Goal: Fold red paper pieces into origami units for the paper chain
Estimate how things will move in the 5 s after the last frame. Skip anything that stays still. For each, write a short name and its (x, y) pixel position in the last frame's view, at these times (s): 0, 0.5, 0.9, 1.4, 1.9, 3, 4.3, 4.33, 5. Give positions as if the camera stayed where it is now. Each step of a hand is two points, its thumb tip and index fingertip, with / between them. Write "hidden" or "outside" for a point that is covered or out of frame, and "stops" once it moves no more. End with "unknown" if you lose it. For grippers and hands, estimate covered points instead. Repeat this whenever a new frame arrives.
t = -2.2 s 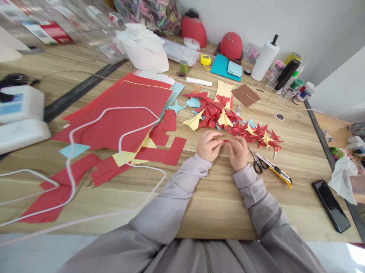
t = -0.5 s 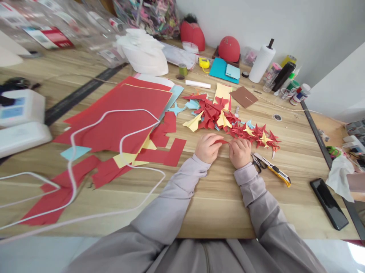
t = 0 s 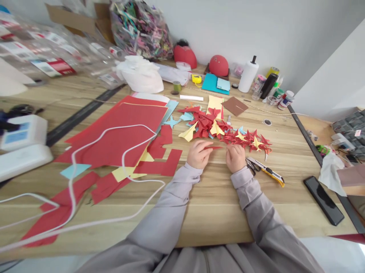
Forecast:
small red origami paper: (217, 147) (218, 151) (214, 153) (215, 150) (216, 150) (214, 151) (216, 147) (217, 148) (215, 157)
left hand: (211, 151)/(214, 152) (214, 156)/(218, 155) (209, 157)/(213, 156) (211, 155)/(215, 154) (213, 156)/(217, 154) (210, 155)/(214, 155) (216, 151)/(215, 148) (217, 152)/(215, 149) (219, 155)/(215, 152)
right hand: (228, 150)/(226, 147) (220, 156)/(218, 155) (220, 155)/(217, 154) (223, 155)/(220, 153) (219, 157)/(216, 156) (217, 157)/(214, 155) (219, 152)/(219, 154) (219, 152)/(219, 155) (216, 158)/(220, 161)

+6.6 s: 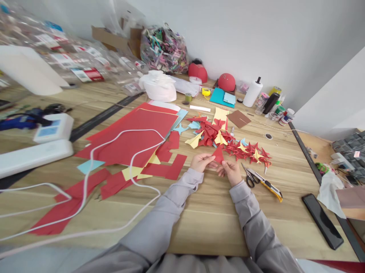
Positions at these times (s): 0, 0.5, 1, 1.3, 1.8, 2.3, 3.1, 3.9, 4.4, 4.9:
small red origami paper: (218, 155) (219, 158) (221, 159) (220, 159) (219, 159) stops
left hand: (217, 157)/(215, 157) (216, 157)/(215, 157) (219, 160)/(218, 159) (221, 165)/(219, 157) (223, 165)/(220, 160) (222, 164)/(218, 156) (220, 162)/(215, 165) (210, 151)/(213, 155) (220, 160)/(221, 159) (220, 160)/(219, 155)
right hand: (222, 161)/(221, 168) (227, 159)/(222, 166) (222, 162)/(223, 164) (221, 163)/(223, 163) (228, 158)/(225, 166) (230, 157)/(224, 166) (215, 168)/(215, 168) (215, 167)/(215, 167) (219, 165)/(216, 162) (218, 167)/(219, 157)

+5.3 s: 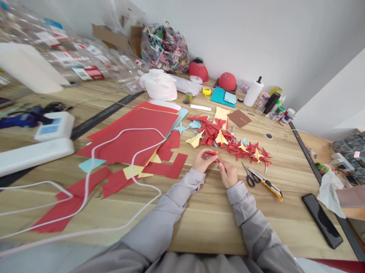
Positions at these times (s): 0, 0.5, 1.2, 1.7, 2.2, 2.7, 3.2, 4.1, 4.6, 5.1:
small red origami paper: (216, 157) (218, 158) (219, 158) (220, 158) (218, 158) (219, 158) (219, 158) (221, 161) (223, 164) (225, 166)
left hand: (217, 156)/(213, 152) (220, 159)/(217, 153) (220, 158)/(218, 153) (221, 162)/(219, 154) (220, 160)/(219, 155) (220, 160)/(219, 154) (220, 159)/(219, 154) (219, 158)/(220, 155) (219, 160)/(222, 157) (224, 163)/(224, 159)
right hand: (221, 165)/(216, 160) (221, 164)/(217, 170) (221, 164)/(217, 170) (220, 165)/(217, 171) (220, 164)/(217, 171) (221, 164)/(217, 171) (222, 164)/(218, 168) (223, 165)/(226, 158) stops

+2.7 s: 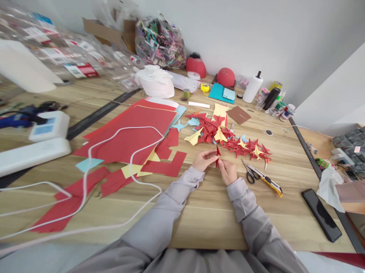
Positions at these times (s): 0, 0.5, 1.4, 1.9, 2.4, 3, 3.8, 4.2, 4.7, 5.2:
small red origami paper: (218, 155) (218, 156) (220, 159) (222, 161) (224, 163) (224, 165) (224, 166) (219, 161) stops
left hand: (219, 157)/(218, 152) (219, 157)/(218, 151) (218, 156)/(219, 152) (218, 157)/(221, 154) (223, 160)/(223, 156) (225, 164)/(225, 158) (223, 162)/(224, 158) (217, 156)/(218, 153) (219, 157)/(219, 154) (219, 157)/(220, 157)
right hand: (220, 162)/(217, 168) (221, 161)/(217, 165) (222, 162)/(225, 155) (222, 164)/(224, 155) (225, 164)/(225, 157) (222, 163)/(222, 158) (221, 162)/(221, 160) (222, 161)/(219, 158) (217, 162)/(218, 162) (218, 161)/(217, 160)

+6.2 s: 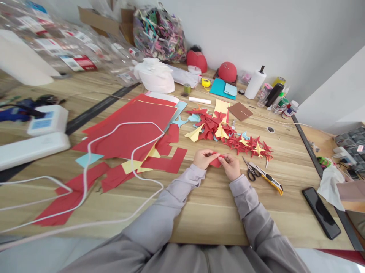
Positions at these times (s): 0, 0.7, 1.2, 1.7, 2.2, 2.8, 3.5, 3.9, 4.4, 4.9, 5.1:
small red origami paper: (217, 162) (219, 160) (223, 160) (220, 158) (222, 157) stops
left hand: (221, 154)/(218, 157) (221, 154)/(219, 154) (222, 159)/(222, 156) (221, 157)/(220, 156) (220, 154)/(220, 155) (224, 161)/(222, 157) (224, 162)/(222, 152) (221, 156)/(219, 145) (224, 162)/(225, 152) (224, 163)/(224, 149) (223, 162)/(223, 147)
right hand: (219, 157)/(219, 159) (224, 155)/(223, 157) (224, 155)/(225, 154) (223, 157)/(224, 155) (228, 153)/(226, 153) (227, 154)/(226, 153) (228, 153)/(226, 153) (229, 152)/(226, 153) (227, 153)/(224, 153) (228, 152)/(224, 150) (230, 151)/(226, 150)

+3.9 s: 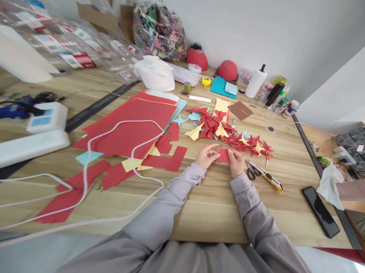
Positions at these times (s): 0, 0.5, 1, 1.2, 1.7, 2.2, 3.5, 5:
left hand: (222, 155)/(220, 144) (224, 160)/(225, 151) (224, 162)/(224, 148) (224, 161)/(223, 146) (223, 161)/(224, 149) (225, 165)/(226, 152) (222, 161)/(221, 144) (218, 152)/(218, 144)
right hand: (229, 150)/(226, 152) (228, 151)/(224, 152) (229, 151)/(225, 149) (231, 150)/(226, 149) (228, 151)/(226, 157) (229, 151)/(227, 159) (228, 152)/(225, 151) (224, 156)/(223, 151)

